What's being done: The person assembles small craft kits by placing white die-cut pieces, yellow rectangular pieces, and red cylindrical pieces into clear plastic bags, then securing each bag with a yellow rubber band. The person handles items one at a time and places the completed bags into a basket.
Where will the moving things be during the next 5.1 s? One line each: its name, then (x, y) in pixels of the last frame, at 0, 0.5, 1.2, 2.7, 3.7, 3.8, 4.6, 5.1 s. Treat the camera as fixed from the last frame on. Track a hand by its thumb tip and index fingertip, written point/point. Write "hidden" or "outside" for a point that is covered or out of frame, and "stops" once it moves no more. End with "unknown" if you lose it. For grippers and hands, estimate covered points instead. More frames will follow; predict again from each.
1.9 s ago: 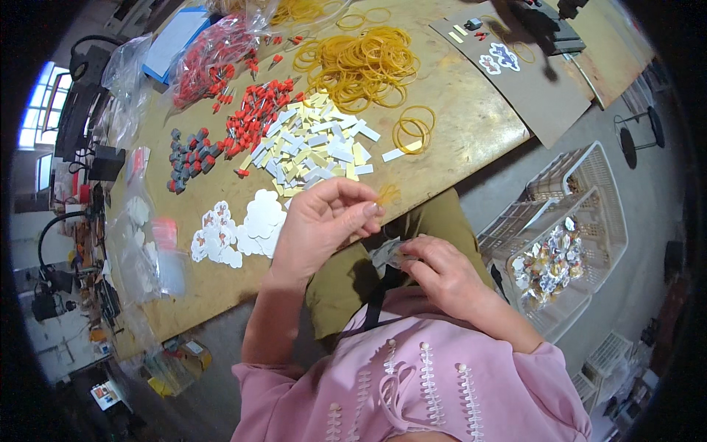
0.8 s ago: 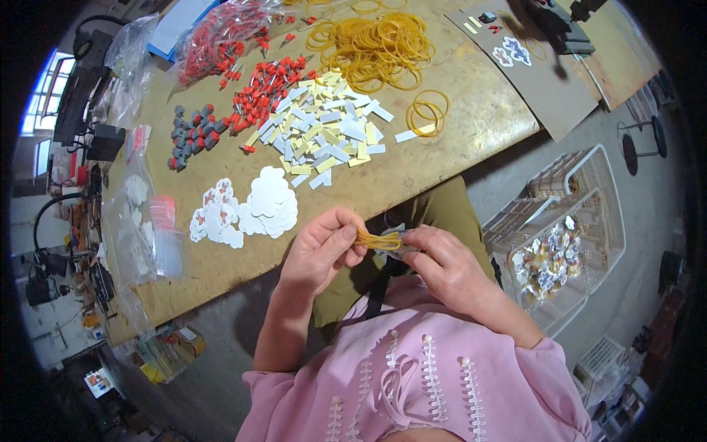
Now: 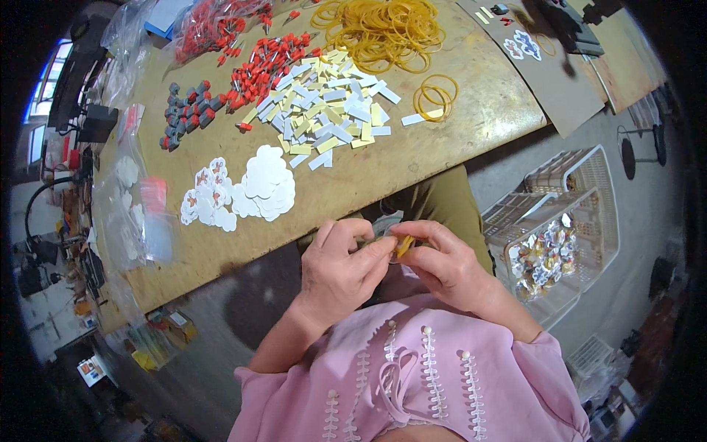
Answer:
bunch of yellow rubber bands: (403, 245) (394, 244) (381, 242) (385, 255) (430, 229) (442, 221) hidden hidden
small clear zip bag: (392, 243) (390, 263) (375, 249) (384, 248) (432, 229) (443, 218) hidden hidden
small clear zip bag: hidden hidden hidden hidden hidden hidden (223, 239) (358, 278)
left hand: (386, 255)/(393, 243) (377, 284)/(374, 266) (377, 263)/(374, 237) (375, 253)/(368, 248) (354, 260)/(349, 261) (344, 257)/(338, 258) (215, 249)/(211, 240) (336, 283)/(340, 265)
right hand: (407, 266)/(397, 252) (401, 281)/(390, 266) (399, 254)/(393, 246) (401, 244)/(399, 228) (460, 209)/(458, 212) (471, 203)/(469, 205) (498, 201)/(496, 200) (362, 257)/(368, 269)

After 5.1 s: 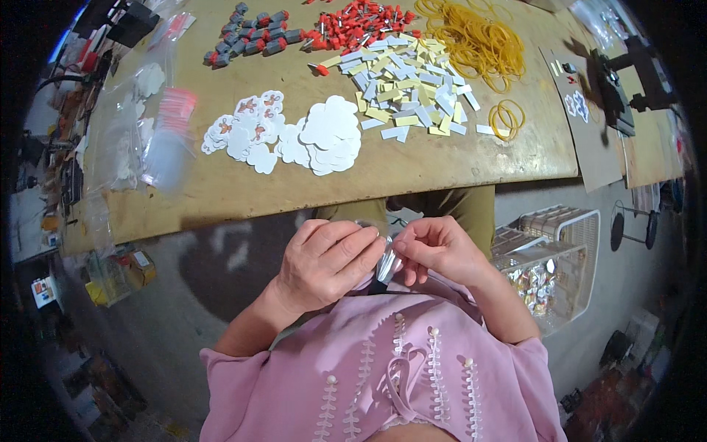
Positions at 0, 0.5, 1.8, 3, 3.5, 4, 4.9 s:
small clear zip bag: (387, 261) (404, 232) (395, 241) (399, 239) (394, 238) (390, 237) (397, 227)
large white die-cut piece: hidden hidden hidden hidden hidden (332, 129) (368, 179)
left hand: (363, 261)/(377, 242) (391, 243)/(395, 227) (382, 224)/(382, 222) (315, 142)/(320, 129) (315, 150)/(316, 128) (312, 143)/(314, 130) (336, 183)/(337, 172)
right hand: (395, 241)/(394, 254) (408, 227)/(405, 238) (394, 239)/(401, 251) (425, 259)/(408, 240) (415, 259)/(404, 240) (413, 258)/(400, 242) (414, 250)/(408, 232)

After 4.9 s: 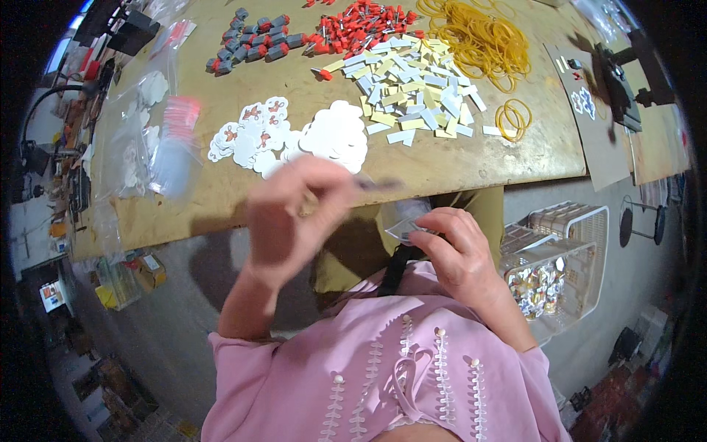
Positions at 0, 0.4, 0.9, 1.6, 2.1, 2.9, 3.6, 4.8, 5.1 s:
small clear zip bag: (405, 231) (406, 236) (404, 240) (399, 249) (400, 240) (401, 245) (398, 246) (418, 233) (415, 228)
large white die-cut piece: (376, 185) (401, 235) (399, 237) hidden hidden hidden hidden hidden hidden
small white die-cut piece: (266, 162) (266, 162) (266, 162) (270, 165) (286, 192) (388, 243) hidden hidden hidden
left hand: (344, 188)/(345, 178) (375, 241)/(378, 233) (378, 253)/(388, 235) (276, 180)/(262, 157) (303, 214)/(282, 186) (383, 258)/(392, 252) (305, 210)/(306, 199) (396, 237)/(413, 215) (339, 116)/(351, 100)
right hand: (423, 253)/(416, 235) (411, 261)/(406, 245) (410, 263)/(402, 245) (421, 262)/(409, 243) (422, 261)/(412, 245) (408, 273)/(409, 260) (413, 268)/(407, 251) (414, 256)/(409, 235) (426, 257)/(419, 240)

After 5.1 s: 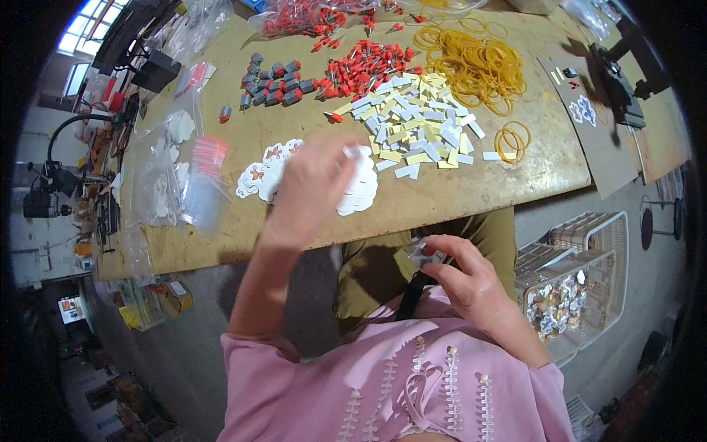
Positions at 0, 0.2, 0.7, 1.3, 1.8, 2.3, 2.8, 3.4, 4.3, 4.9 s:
small clear zip bag: (424, 254) (428, 254) (436, 254) (447, 255) (457, 253) (450, 252) (450, 253) (447, 252) (452, 241) (440, 250)
red piece with metal pin: (335, 117) (333, 122) (435, 253) hidden hidden hidden hidden hidden hidden hidden
bunch of yellow rubber bands: (511, 141) (511, 141) (511, 141) (511, 141) (511, 141) (503, 145) (508, 149) (521, 160) (487, 159) (451, 253)
left hand: (349, 157)/(357, 141) (328, 127)/(326, 115) (422, 254)/(429, 242) (475, 131)/(481, 123) (490, 117)/(489, 111) (490, 136)/(487, 122) (495, 131)/(490, 125) (516, 149)/(520, 134) (473, 156)/(478, 143) (427, 266)/(434, 260)
right hand: (437, 280)/(428, 264) (441, 280)/(434, 265) (437, 274)/(436, 257) (456, 282)/(454, 264) (463, 283)/(467, 266) (459, 282)/(459, 265) (459, 278)/(460, 267) (458, 277)/(457, 262) (461, 265)/(464, 253) (448, 277)/(444, 264)

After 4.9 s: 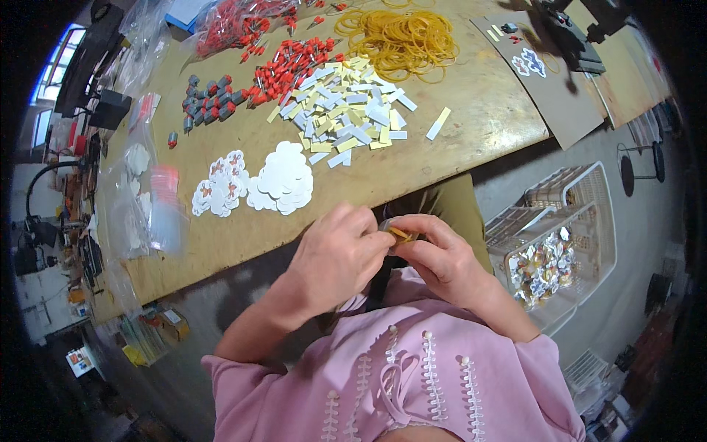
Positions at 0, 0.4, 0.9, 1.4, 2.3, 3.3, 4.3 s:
small clear zip bag: (392, 232) (388, 238) (382, 245) (383, 246) (399, 245) hidden hidden
small clear zip bag: hidden hidden hidden hidden hidden (204, 226) (375, 258)
bunch of yellow rubber bands: (400, 233) (392, 238) (381, 244) hidden hidden hidden hidden
left hand: (380, 251)/(386, 243) (364, 281)/(367, 266) (369, 264)/(367, 239) (380, 256)/(376, 240) (387, 248)/(382, 248) (212, 241)/(205, 240) (375, 267)/(364, 257)
right hand: (406, 258)/(397, 246) (397, 278)/(385, 261) (403, 258)/(396, 247) (400, 249)/(395, 242) (404, 245)/(403, 240) (507, 210)/(502, 204) (371, 251)/(381, 262)

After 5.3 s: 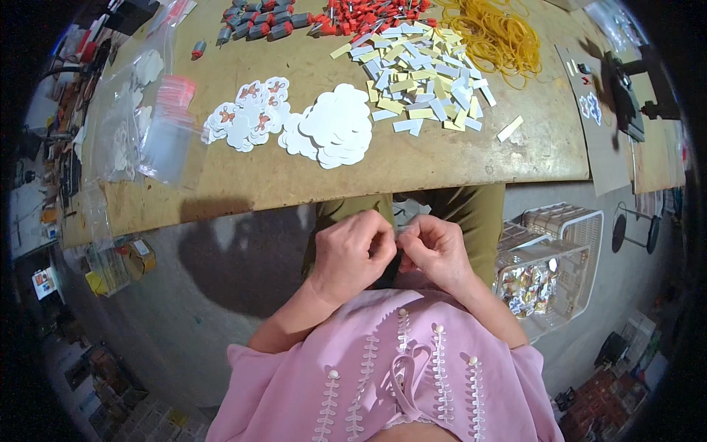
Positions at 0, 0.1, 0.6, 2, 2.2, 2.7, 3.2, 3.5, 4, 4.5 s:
small clear zip bag: (397, 233) (398, 227) (395, 256) (392, 217) (389, 234) (394, 238) (390, 243) (392, 239) (394, 238) (385, 237)
large white die-cut piece: hidden hidden hidden (363, 182) (400, 222) (390, 237) hidden hidden hidden hidden
small white die-cut piece: hidden hidden hidden hidden hidden hidden (241, 130) (247, 129) (239, 129) (385, 248)
left hand: (384, 230)/(382, 228) (381, 225)/(380, 223) (378, 263)/(376, 258) (337, 198)/(328, 184) (376, 231)/(373, 224) (369, 247)/(378, 239) (240, 148)/(233, 122) (237, 141)/(238, 131) (226, 141)/(224, 137) (359, 255)/(368, 248)
right hand: (397, 233)/(400, 245) (401, 235)/(401, 251) (409, 261)/(404, 245) (416, 246)/(407, 231) (407, 251)/(398, 236) (405, 261)/(392, 245) (412, 264)/(404, 244) (412, 264)/(403, 244) (410, 261)/(401, 242) (399, 267)/(397, 254)

